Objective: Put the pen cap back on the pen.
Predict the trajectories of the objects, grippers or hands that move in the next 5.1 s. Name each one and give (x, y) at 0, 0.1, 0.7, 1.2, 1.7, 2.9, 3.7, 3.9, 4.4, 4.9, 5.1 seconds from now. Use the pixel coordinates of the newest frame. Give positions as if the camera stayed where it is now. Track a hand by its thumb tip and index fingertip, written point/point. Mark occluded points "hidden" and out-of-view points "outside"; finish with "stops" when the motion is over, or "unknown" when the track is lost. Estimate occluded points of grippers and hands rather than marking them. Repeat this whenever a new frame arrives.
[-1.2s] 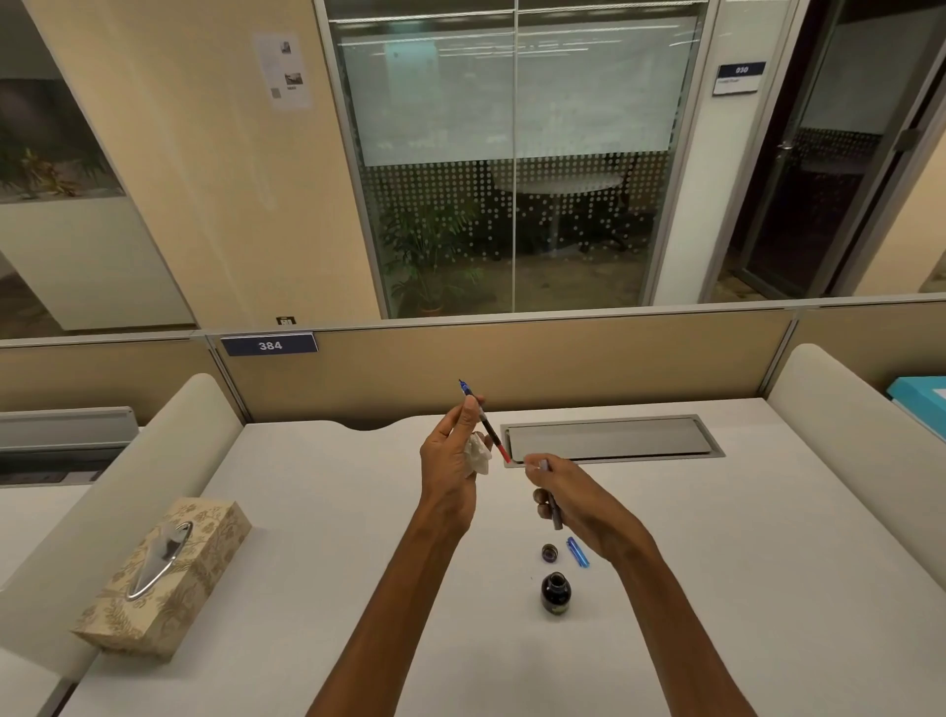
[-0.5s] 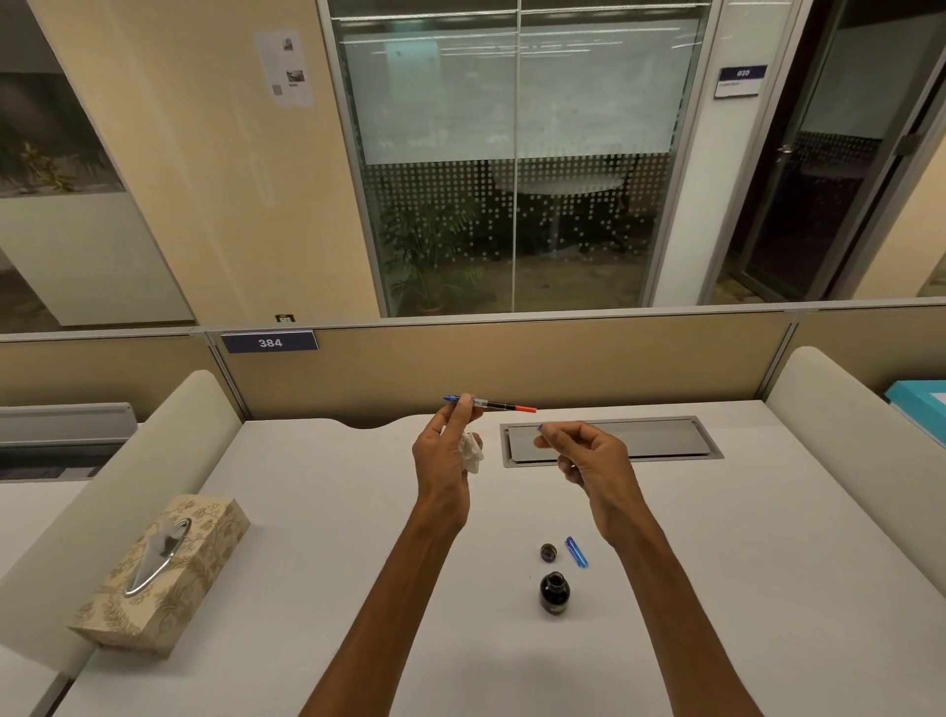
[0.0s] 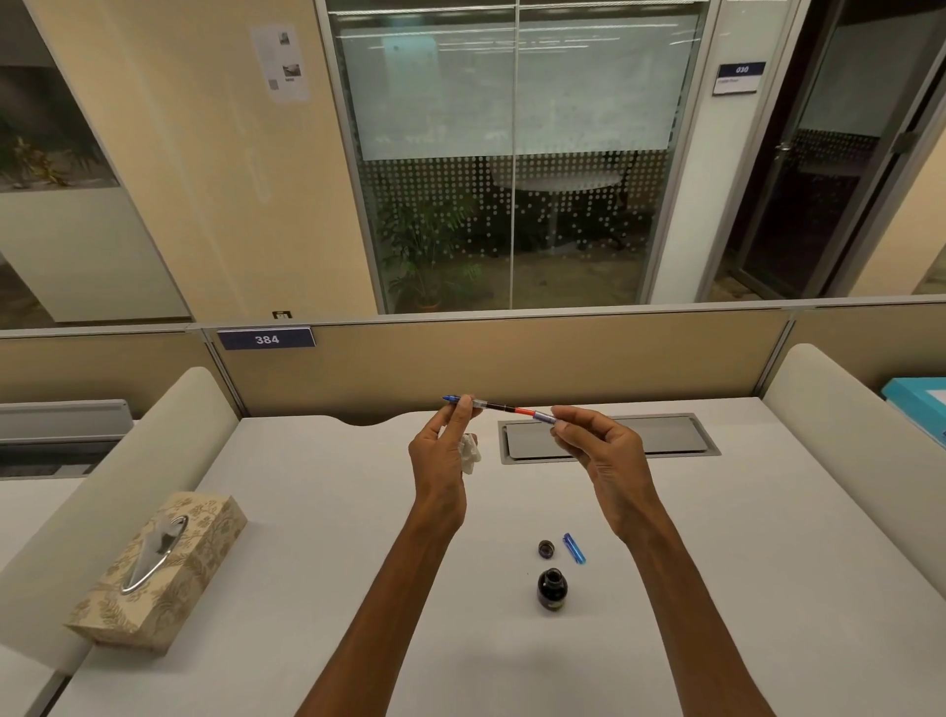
blue fountain pen nib section: (467, 401) (470, 404) (493, 416) (502, 417) (497, 417) (496, 410) (497, 413) (501, 413) (503, 418) (524, 436) (541, 445)
silver-blue pen barrel: (559, 423) (557, 425) (538, 434) (547, 435) (539, 429) (538, 422) (540, 424) (543, 427) (545, 436) (553, 458) (570, 483)
crumpled white tissue: (469, 452) (470, 454) (490, 467) (497, 467) (495, 469) (495, 463) (496, 464) (501, 462) (499, 465) (515, 480) (520, 491)
left hand: (465, 404)/(469, 400) (469, 406)/(474, 403) (497, 416)/(498, 415) (503, 418)/(507, 417) (498, 420)/(503, 419) (494, 416)/(501, 411) (496, 421)/(503, 413) (501, 419)/(511, 414) (500, 421)/(512, 419) (525, 435)/(533, 439) (530, 446)/(529, 448)
right hand: (561, 430)/(556, 414) (557, 433)/(554, 418) (563, 420)/(559, 425) (566, 420)/(540, 455) (557, 428)/(551, 431) (553, 427)/(551, 426) (560, 424)/(552, 430) (567, 420)/(550, 440) (565, 430)/(551, 464) (537, 456)/(537, 447) (554, 468)/(550, 462)

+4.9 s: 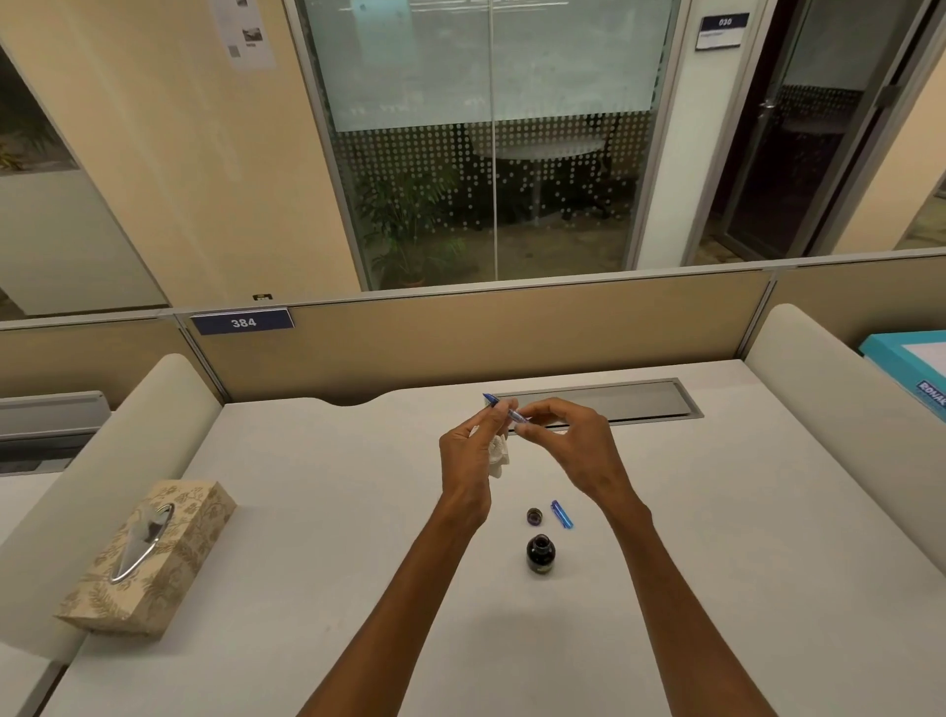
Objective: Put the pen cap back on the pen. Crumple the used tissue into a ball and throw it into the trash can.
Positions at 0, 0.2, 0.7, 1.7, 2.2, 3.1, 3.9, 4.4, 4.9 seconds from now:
blue fountain pen nib section: (500, 405) (515, 414) (569, 502) (562, 545) stops
silver-blue pen barrel: (528, 426) (545, 450) (580, 542) (575, 578) stops
crumpled white tissue: (497, 451) (503, 461) (499, 498) (505, 509) (499, 474) (482, 447) (473, 456) (410, 491) (226, 622)
left hand: (506, 406)/(514, 410) (511, 417)/(511, 418) (481, 455)/(500, 483) (490, 469)/(515, 475) (470, 432)/(504, 427) (484, 453)/(479, 439) (481, 463)/(466, 450) (405, 482)/(395, 476) (228, 614)/(197, 604)
right hand: (518, 426)/(518, 417) (535, 437)/(532, 431) (573, 529)/(573, 529) (580, 507)/(573, 514) (501, 467)/(493, 447) (494, 455)/(484, 436) (481, 446)/(477, 448) (406, 483)/(395, 468) (214, 621)/(212, 607)

